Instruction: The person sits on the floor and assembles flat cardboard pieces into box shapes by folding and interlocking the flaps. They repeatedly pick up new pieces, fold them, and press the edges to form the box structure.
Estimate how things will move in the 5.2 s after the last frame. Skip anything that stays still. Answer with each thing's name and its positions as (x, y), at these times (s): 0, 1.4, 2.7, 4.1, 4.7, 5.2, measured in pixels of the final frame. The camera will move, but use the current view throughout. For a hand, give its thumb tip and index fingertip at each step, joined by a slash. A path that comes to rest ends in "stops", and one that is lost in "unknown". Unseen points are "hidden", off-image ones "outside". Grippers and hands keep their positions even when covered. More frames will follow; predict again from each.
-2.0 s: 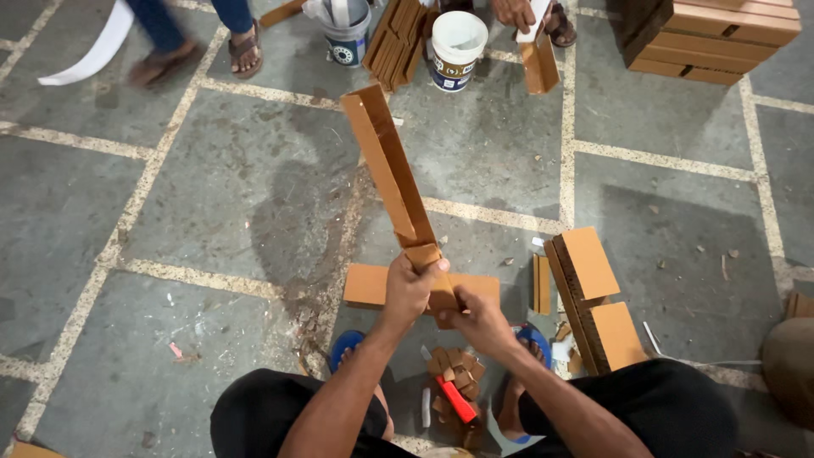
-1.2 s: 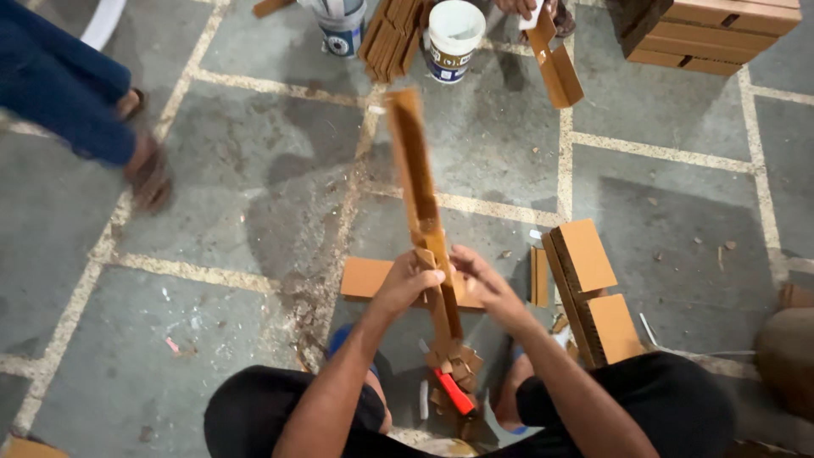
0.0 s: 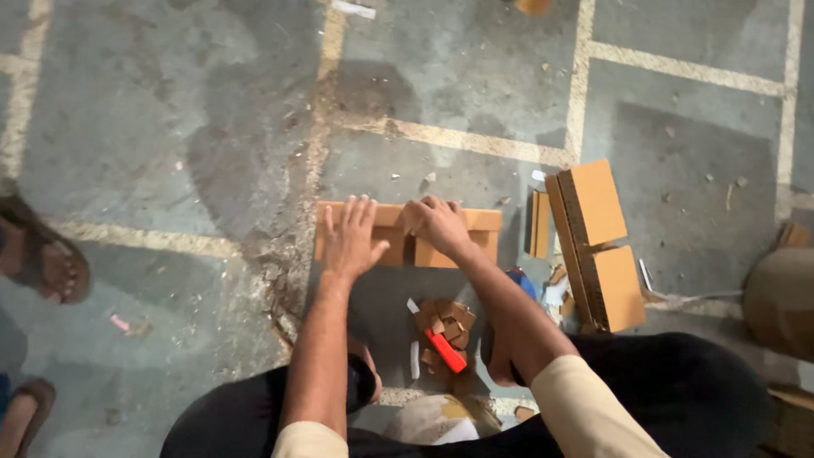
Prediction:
notched brown cardboard channel strip: (407, 223) (410, 229) (420, 242) (423, 252) (415, 251) (413, 246)
thick notched cardboard block: (407, 248) (410, 246) (419, 259) (419, 268) (411, 268) (411, 262)
left hand: (385, 242)/(370, 198) (383, 250)/(400, 213) (337, 215)/(336, 230) (402, 286)/(406, 232) (391, 277)/(407, 237) (392, 269)/(413, 237)
right hand: (414, 228)/(412, 203) (438, 266)/(438, 224) (504, 232)/(502, 234) (491, 233)/(509, 216) (439, 287)/(448, 241) (431, 281)/(437, 241)

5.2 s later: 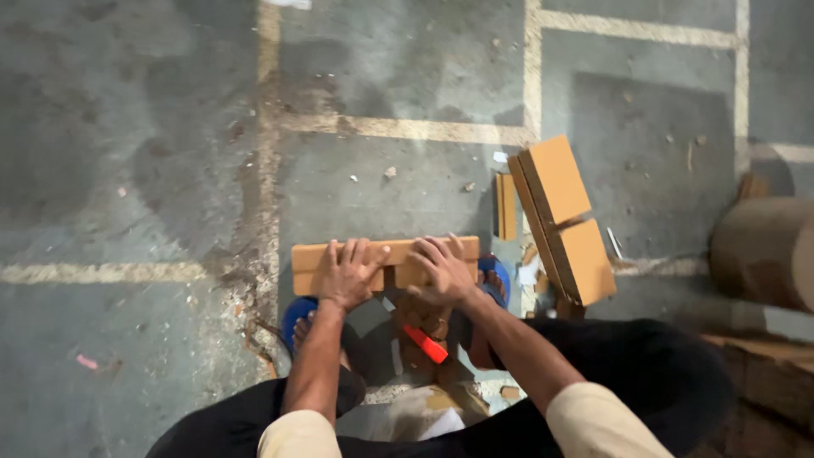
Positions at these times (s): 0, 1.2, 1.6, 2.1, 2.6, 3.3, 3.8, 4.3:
left hand: (371, 279)/(386, 245) (374, 285)/(390, 248) (377, 283)/(391, 243) (393, 285)/(395, 240) (401, 233)/(379, 228) (293, 244)/(299, 252) (299, 237)/(285, 234) (376, 301)/(378, 247)
right hand: (411, 287)/(410, 247) (437, 235)/(445, 211) (424, 264)/(408, 236) (427, 277)/(408, 237) (421, 281)/(401, 248) (422, 278)/(402, 239) (427, 274)/(407, 233) (422, 290)/(406, 250)

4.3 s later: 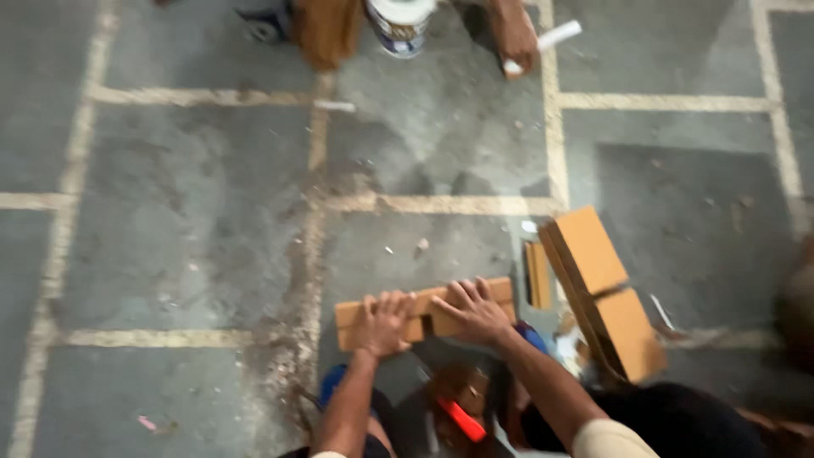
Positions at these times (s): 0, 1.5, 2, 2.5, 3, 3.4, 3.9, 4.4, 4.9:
notched brown cardboard channel strip: (426, 304) (432, 288) (438, 300) (434, 299) (425, 281) (433, 276) (432, 270) (429, 275) (422, 269)
thick notched cardboard block: (426, 323) (433, 306) (440, 316) (439, 323) (431, 301) (437, 297) (435, 293) (435, 297) (426, 291)
left hand: (407, 346)/(410, 293) (417, 326)/(425, 281) (431, 315)/(403, 278) (347, 296)/(349, 309) (357, 296)/(336, 289) (430, 274)/(420, 270) (435, 273)/(414, 269) (378, 285)/(362, 282) (427, 274)/(416, 270)
right hand: (451, 336)/(435, 296) (505, 245)/(510, 247) (525, 258)/(516, 261) (515, 258)/(505, 255) (503, 258)/(513, 244) (437, 275)/(442, 262) (439, 273)/(441, 257) (479, 269)/(487, 245) (431, 276)/(438, 256)

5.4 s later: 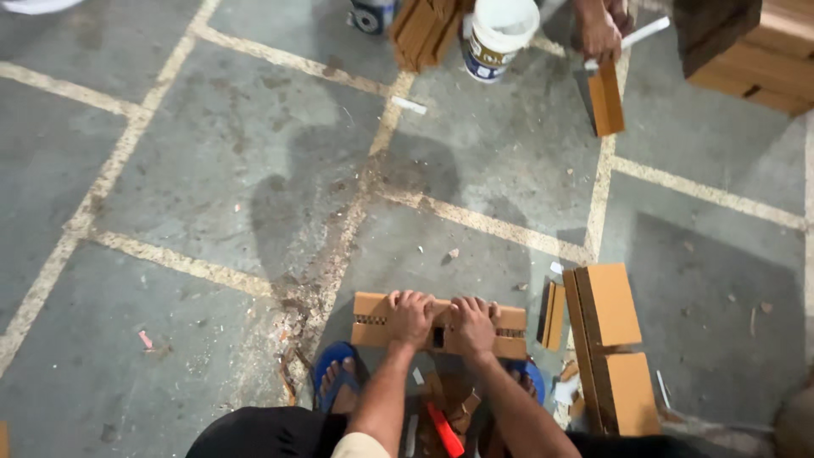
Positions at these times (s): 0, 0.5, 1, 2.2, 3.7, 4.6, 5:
left hand: (434, 304)/(431, 304) (365, 297)/(366, 298) (427, 324)/(423, 304) (540, 368)/(537, 316) (478, 376)/(504, 324) (421, 281)/(405, 262) (452, 300)/(441, 289)
right hand: (455, 310)/(456, 302) (499, 313)/(498, 312) (480, 308)/(488, 295) (552, 337)/(516, 296) (507, 348)/(505, 303) (453, 370)/(461, 339) (462, 304)/(472, 288)

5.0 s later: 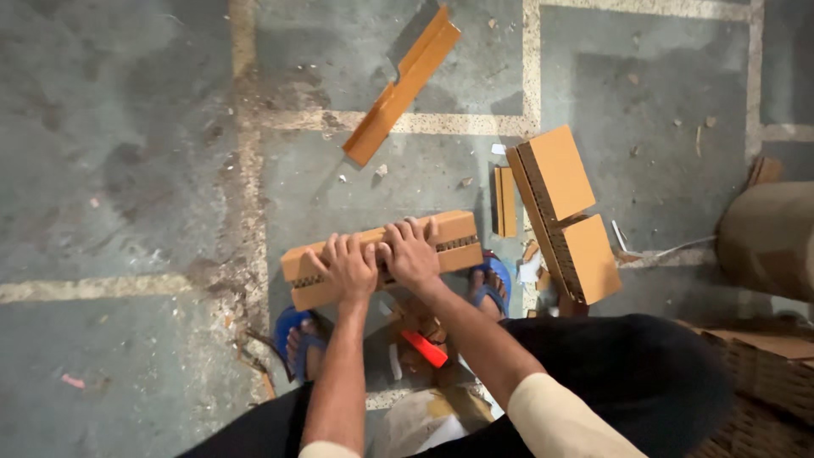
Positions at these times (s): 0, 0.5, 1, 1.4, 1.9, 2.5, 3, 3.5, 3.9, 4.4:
notched brown cardboard channel strip: (378, 242) (380, 249) (383, 241) (383, 216) (378, 230) (382, 235) (378, 233) (380, 240) (387, 236) (389, 233)
thick notched cardboard block: (382, 263) (387, 272) (387, 262) (387, 234) (382, 247) (384, 253) (379, 252) (381, 258) (390, 254) (392, 250)
left hand: (371, 243)/(356, 234) (361, 234)/(353, 243) (257, 260)/(283, 260) (287, 250)/(293, 270) (379, 268)/(371, 220) (374, 264)/(376, 225) (371, 259)/(379, 230) (373, 266)/(380, 230) (380, 268)/(387, 227) (397, 252)/(375, 219)
right hand: (382, 243)/(389, 223) (389, 231)/(399, 227) (487, 207)/(474, 220) (476, 212)/(474, 222) (386, 216)/(392, 186) (412, 269)/(408, 211) (381, 263)/(383, 209) (401, 205)/(410, 185) (421, 264)/(416, 209) (420, 259)/(406, 220)

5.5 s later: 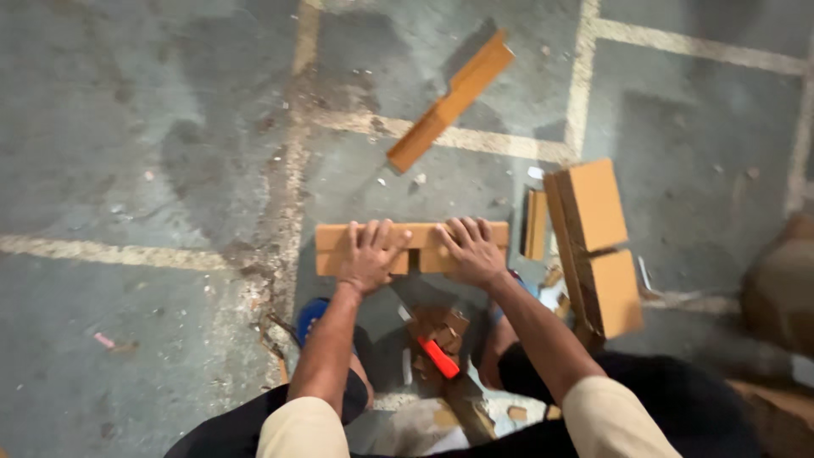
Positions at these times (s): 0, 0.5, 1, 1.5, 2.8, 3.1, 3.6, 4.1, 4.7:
notched brown cardboard channel strip: (413, 238) (408, 235) (414, 231) (409, 246) (428, 394) stops
thick notched cardboard block: (413, 257) (409, 257) (416, 255) (410, 265) (422, 394) stops
notched brown cardboard channel strip: (452, 103) (452, 103) (448, 99) (448, 126) (390, 310) (354, 319) (368, 284) (375, 402) (440, 385)
left hand: (392, 279)/(408, 233) (390, 256)/(409, 232) (396, 281)/(415, 237) (396, 268)/(409, 234) (437, 326)/(436, 316) (414, 319)/(412, 299) (317, 393)/(332, 292) (368, 327)/(354, 285) (441, 346)/(428, 278)
right hand: (447, 267)/(438, 225) (413, 144)/(432, 148) (406, 137)/(432, 143) (438, 146)/(434, 159) (422, 339)/(424, 312) (426, 351)/(433, 306) (442, 340)/(438, 311) (425, 360)/(446, 284) (427, 352)/(435, 301)

